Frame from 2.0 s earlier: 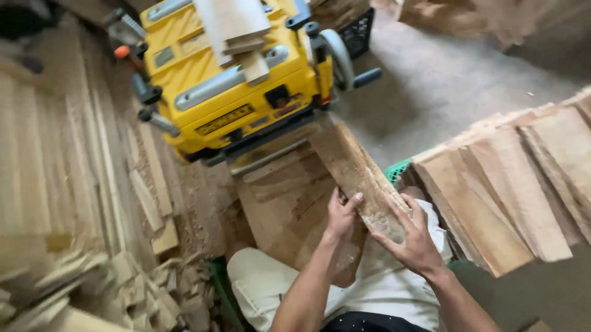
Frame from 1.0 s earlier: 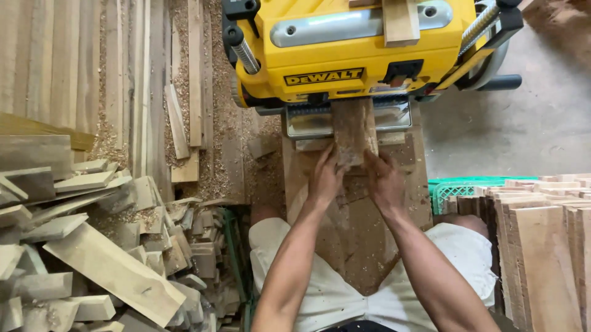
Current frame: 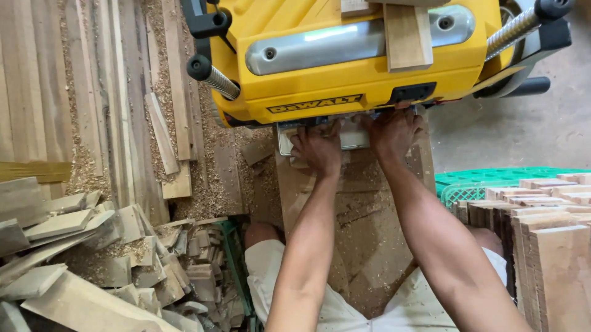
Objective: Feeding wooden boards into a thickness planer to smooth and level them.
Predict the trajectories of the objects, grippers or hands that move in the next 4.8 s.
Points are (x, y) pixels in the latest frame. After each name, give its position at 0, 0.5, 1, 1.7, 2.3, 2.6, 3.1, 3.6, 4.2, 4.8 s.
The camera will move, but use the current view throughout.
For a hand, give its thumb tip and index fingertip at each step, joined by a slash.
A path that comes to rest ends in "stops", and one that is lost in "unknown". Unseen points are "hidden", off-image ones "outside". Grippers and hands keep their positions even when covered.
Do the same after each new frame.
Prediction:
pale tan board: outside outside outside outside outside (490, 245) (358, 192) (353, 163) (351, 138) (352, 123)
left hand: (340, 122)/(324, 129) (335, 116)/(322, 126) (503, 230)/(504, 221) outside outside outside/(461, 243) (363, 249)/(346, 201) (351, 204)/(340, 165) (344, 161)/(333, 145) (346, 135)/(324, 131)
right hand: (371, 108)/(384, 125) (372, 123)/(377, 124) outside outside outside (490, 265)/(486, 251) (370, 247)/(394, 206) (374, 198)/(370, 184) (369, 153)/(371, 142) (364, 133)/(389, 127)

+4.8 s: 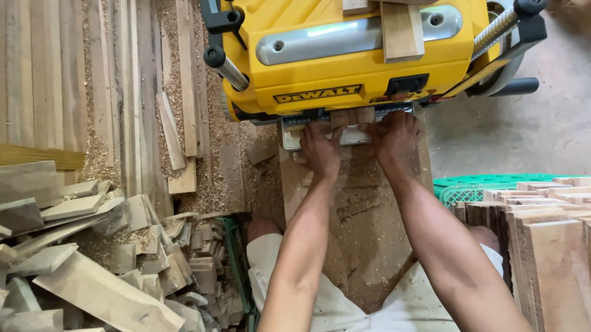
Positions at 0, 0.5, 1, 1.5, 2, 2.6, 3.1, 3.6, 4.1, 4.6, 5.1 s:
brown striped board with cream edge: outside outside outside outside outside outside (424, 214) (363, 186) (354, 160) (354, 147) (354, 140)
left hand: (346, 131)/(325, 126) (344, 120)/(325, 127) (374, 153)/(366, 147) outside outside outside (411, 235)/(405, 213) (370, 271)/(341, 206) (353, 206)/(334, 165) (350, 182)/(334, 151) (348, 170)/(333, 138)
right hand: (363, 129)/(387, 123) (363, 114)/(388, 114) (416, 156)/(424, 147) outside outside outside (453, 280)/(455, 239) (383, 240)/(396, 222) (371, 201)/(379, 184) (373, 176)/(375, 162) (373, 162)/(374, 148)

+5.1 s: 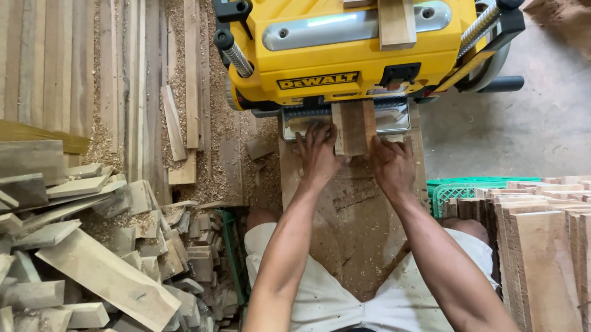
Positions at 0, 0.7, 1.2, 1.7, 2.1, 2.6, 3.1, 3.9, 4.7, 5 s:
brown striped board with cream edge: (354, 128) (354, 117) (353, 109) hidden hidden hidden hidden hidden hidden hidden
dark reddish-brown board: outside outside outside outside outside outside outside outside (365, 177) (360, 171)
left hand: (347, 158)/(334, 127) (341, 133)/(334, 122) (343, 118)/(329, 122) (338, 110)/(329, 120) (367, 139)/(356, 140) (565, 237)/(570, 231) outside outside (368, 239)/(349, 200) (365, 229)/(344, 192)
right hand: (372, 151)/(372, 138) (372, 127)/(373, 122) (370, 117)/(382, 118) (366, 106)/(387, 103) (381, 138)/(389, 133) outside outside outside (385, 215)/(387, 208) (374, 227)/(379, 195)

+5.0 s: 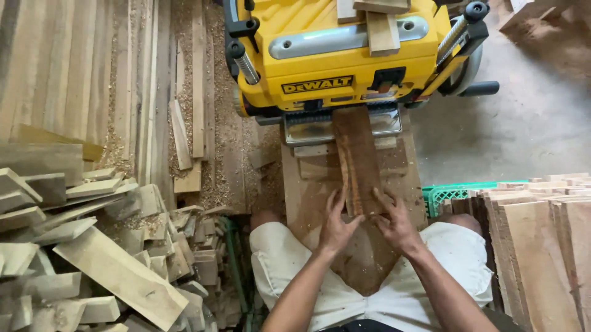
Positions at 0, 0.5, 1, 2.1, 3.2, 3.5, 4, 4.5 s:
dark reddish-brown board: (356, 161) (353, 143) (354, 141) (358, 135) (380, 116) (380, 116) (372, 115) (352, 116)
grey planer handwheel with black crank: (465, 72) (465, 72) (465, 72) (465, 72) (461, 59) (484, 35) (448, 69) (466, 63)
left hand: (363, 217)/(343, 184) (357, 182)/(340, 157) (353, 174)/(339, 150) (355, 168)/(340, 145) (482, 133)/(483, 109) (415, 151)/(411, 137) (364, 143)/(361, 134) (337, 143)/(329, 136)
right hand: (371, 217)/(375, 187) (369, 179)/(370, 168) (370, 177)/(365, 160) (410, 160)/(407, 157) (475, 27)/(474, 23) (520, 27)/(510, 17) (461, 89)/(460, 78) (365, 150)/(370, 139)

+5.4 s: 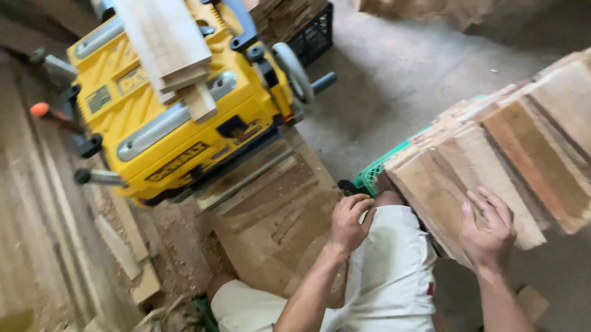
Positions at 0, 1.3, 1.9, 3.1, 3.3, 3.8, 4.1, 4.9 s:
red board with yellow corner: hidden outside (481, 160) (246, 181) (243, 174) (243, 164) (243, 159) hidden
left hand: (374, 208)/(373, 203) outside (439, 112)/(420, 99) (261, 210)/(248, 199) (252, 195)/(242, 189) (243, 175)/(235, 174) (242, 171)/(231, 174) (243, 169)/(240, 175)
right hand: (470, 203)/(471, 193) outside (511, 198)/(520, 192) (276, 214)/(270, 197) (268, 216)/(254, 193) (275, 190)/(259, 167) (256, 156)/(272, 155) (279, 174)/(282, 169)

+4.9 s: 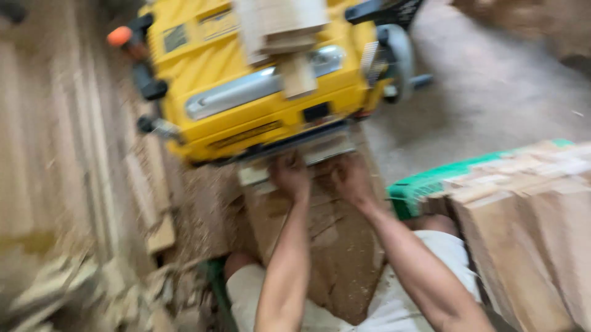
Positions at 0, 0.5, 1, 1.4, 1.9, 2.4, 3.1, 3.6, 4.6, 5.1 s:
orange and olive-brown board: outside outside outside outside (547, 234) (335, 204) (306, 176) (303, 166) (300, 146) hidden
left hand: (295, 154)/(292, 160) (529, 237)/(529, 229) outside outside (523, 235)/(497, 200) (329, 216)/(323, 200) (308, 218)/(297, 200) (303, 197)/(292, 180) (286, 159)/(280, 158) (279, 146)/(276, 157)
right hand: (333, 171)/(336, 166) outside outside outside (546, 307)/outside (369, 252)/(369, 233) (328, 203)/(337, 189) (328, 187)/(323, 179) (315, 149)/(327, 149) (298, 142)/(319, 144)

